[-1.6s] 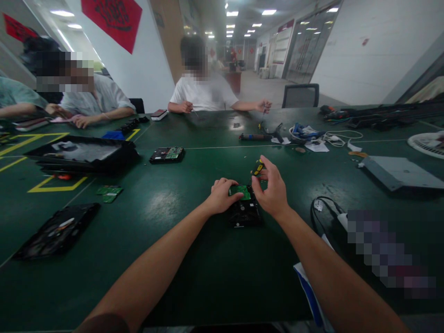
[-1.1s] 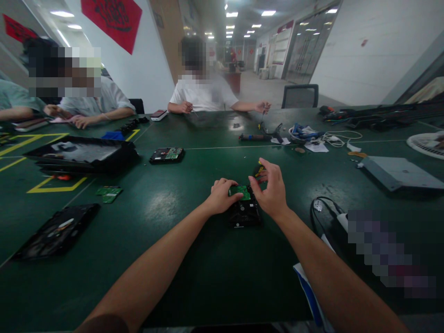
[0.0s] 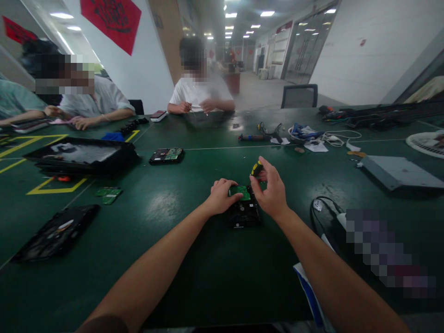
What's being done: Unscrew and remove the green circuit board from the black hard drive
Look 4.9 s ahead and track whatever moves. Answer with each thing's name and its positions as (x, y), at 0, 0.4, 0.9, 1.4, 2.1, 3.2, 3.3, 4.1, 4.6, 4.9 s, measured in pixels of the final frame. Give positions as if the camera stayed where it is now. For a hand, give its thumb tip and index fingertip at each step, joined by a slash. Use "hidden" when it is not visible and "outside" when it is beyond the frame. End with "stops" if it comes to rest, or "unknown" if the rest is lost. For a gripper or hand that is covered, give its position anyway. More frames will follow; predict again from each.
right hand: (253, 178)/(259, 157) (253, 178)/(260, 158) (254, 178)/(260, 157) (254, 178)/(261, 156) (254, 178)/(261, 157) (253, 179)/(260, 157) (252, 179)/(260, 157) (255, 176)/(260, 157) (262, 170)/(262, 159) (261, 168)/(258, 160)

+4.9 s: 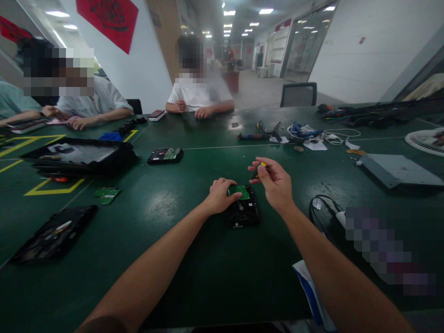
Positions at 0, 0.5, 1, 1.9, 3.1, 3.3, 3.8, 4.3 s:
right hand: (260, 167)/(256, 159) (256, 170)/(254, 165) (260, 167)/(254, 163) (263, 166)/(256, 163) (260, 168)/(253, 165) stops

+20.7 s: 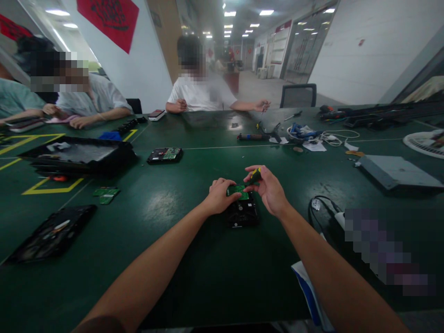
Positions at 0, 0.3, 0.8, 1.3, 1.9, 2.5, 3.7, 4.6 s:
green and yellow screwdriver: (255, 176) (254, 179) (253, 179) (259, 177) (259, 177) (256, 178) (284, 172) (272, 181)
right hand: (263, 166)/(249, 170) (261, 168)/(253, 174) (260, 169)/(252, 175) (268, 166)/(250, 172) (268, 166)/(252, 172) (262, 169)/(254, 173) (277, 166)/(277, 169) (269, 182)/(270, 182)

